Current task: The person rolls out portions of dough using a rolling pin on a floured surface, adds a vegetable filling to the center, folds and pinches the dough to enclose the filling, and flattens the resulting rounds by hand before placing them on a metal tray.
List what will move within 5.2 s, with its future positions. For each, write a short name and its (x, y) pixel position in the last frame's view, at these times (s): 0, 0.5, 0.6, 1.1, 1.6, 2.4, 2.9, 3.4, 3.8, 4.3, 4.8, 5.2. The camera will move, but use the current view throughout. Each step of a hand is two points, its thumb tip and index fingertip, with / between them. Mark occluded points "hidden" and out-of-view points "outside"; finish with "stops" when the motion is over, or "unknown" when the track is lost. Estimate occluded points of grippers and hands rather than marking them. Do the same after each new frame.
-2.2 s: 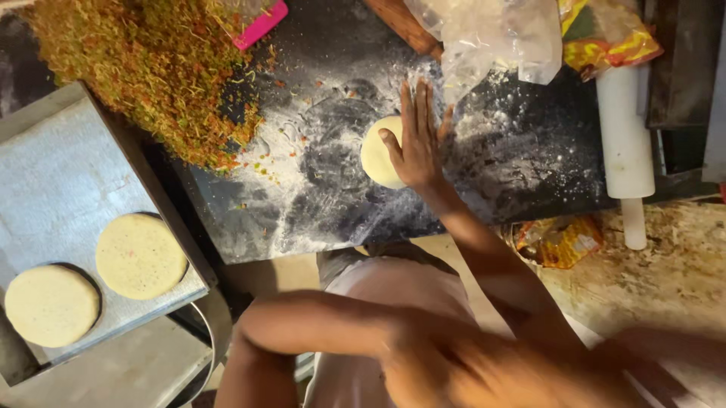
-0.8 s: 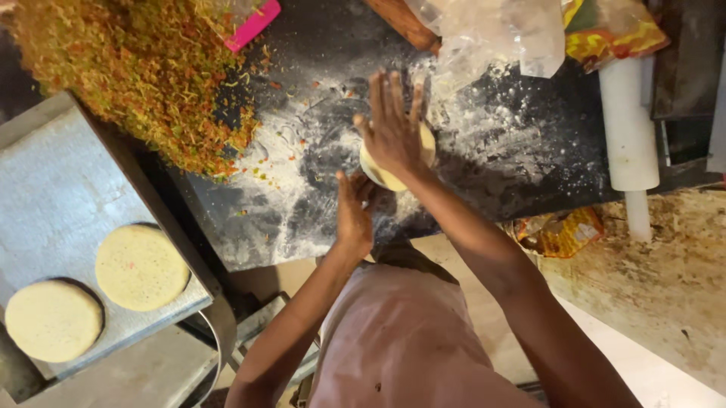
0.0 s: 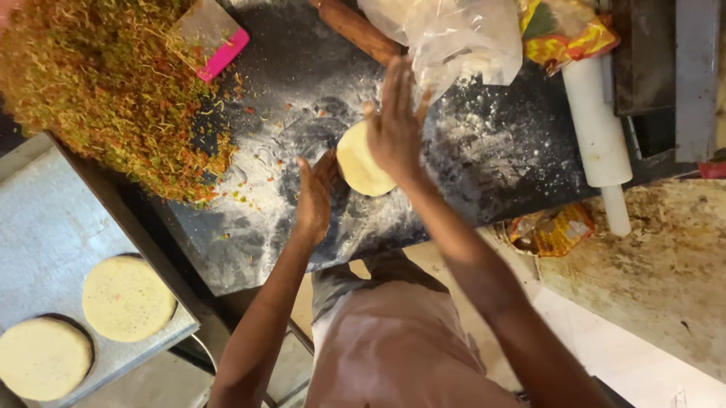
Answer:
pale round of stuffed dough: (372, 158) (363, 164) (366, 157) (368, 155) (358, 147) (368, 162) (356, 172) (366, 179) (338, 170) (321, 183) (319, 198) (321, 185)
left hand: (296, 162)/(331, 150) (292, 146)/(321, 133) (291, 141)/(324, 131) (295, 160)/(329, 144) (298, 170)/(320, 150) (309, 189)/(325, 171) (273, 164)/(315, 153) (291, 186)/(325, 176) (247, 154)/(290, 147) (236, 201)/(271, 177) (233, 237)/(274, 203) (254, 253)/(286, 217)
right hand: (362, 110)/(388, 72) (377, 139)/(394, 117) (378, 137)/(409, 109) (336, 130)/(363, 88) (375, 129)/(378, 118) (355, 136)/(371, 106) (343, 133)/(382, 95) (369, 137)/(386, 118) (361, 138)/(392, 115) (321, 167)/(332, 142) (276, 183)/(287, 137) (259, 159)/(262, 116)

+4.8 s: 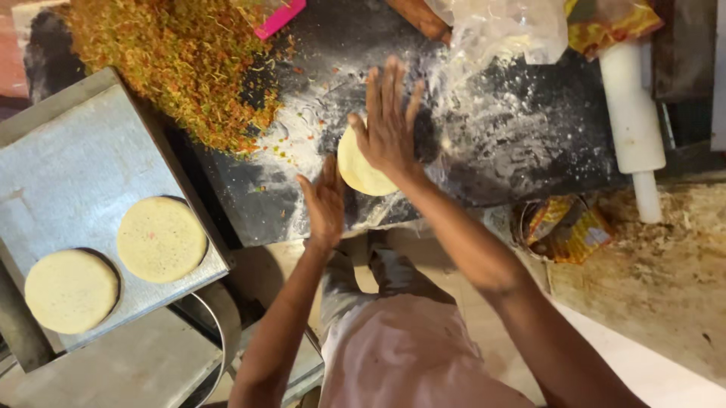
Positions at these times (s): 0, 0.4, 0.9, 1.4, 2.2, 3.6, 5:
pale round of stuffed dough: (373, 156) (374, 147) (362, 148) (365, 147) (365, 147) (380, 147) (393, 148)
left hand: (296, 176)/(330, 155) (312, 195)/(339, 171) (311, 187)/(314, 169) (226, 120)/(207, 81) (255, 148)/(232, 128) (316, 178)/(335, 160) (312, 167)/(337, 147)
right hand: (345, 127)/(361, 85) (328, 106)/(336, 65) (330, 133)/(339, 92) (216, 92)/(226, 63) (228, 43)/(232, 4) (362, 107)/(390, 67) (346, 117)/(361, 80)

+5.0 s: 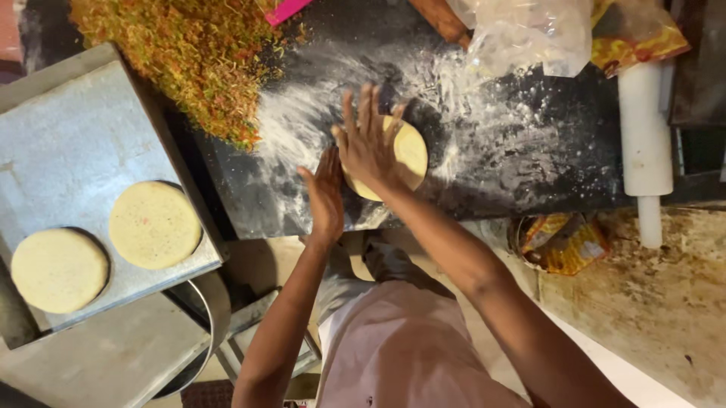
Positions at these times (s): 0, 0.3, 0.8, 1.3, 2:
pale round of stuffed dough: (385, 158) (382, 165) (395, 163) (375, 172) (373, 167)
left hand: (300, 175)/(328, 153) (294, 165)/(330, 149) (311, 189)/(344, 175) (304, 220)/(333, 199) (303, 239)/(337, 222)
right hand: (338, 124)/(355, 88) (361, 85)/(384, 47) (366, 142)/(387, 109) (344, 112)/(360, 71) (359, 139)/(375, 103)

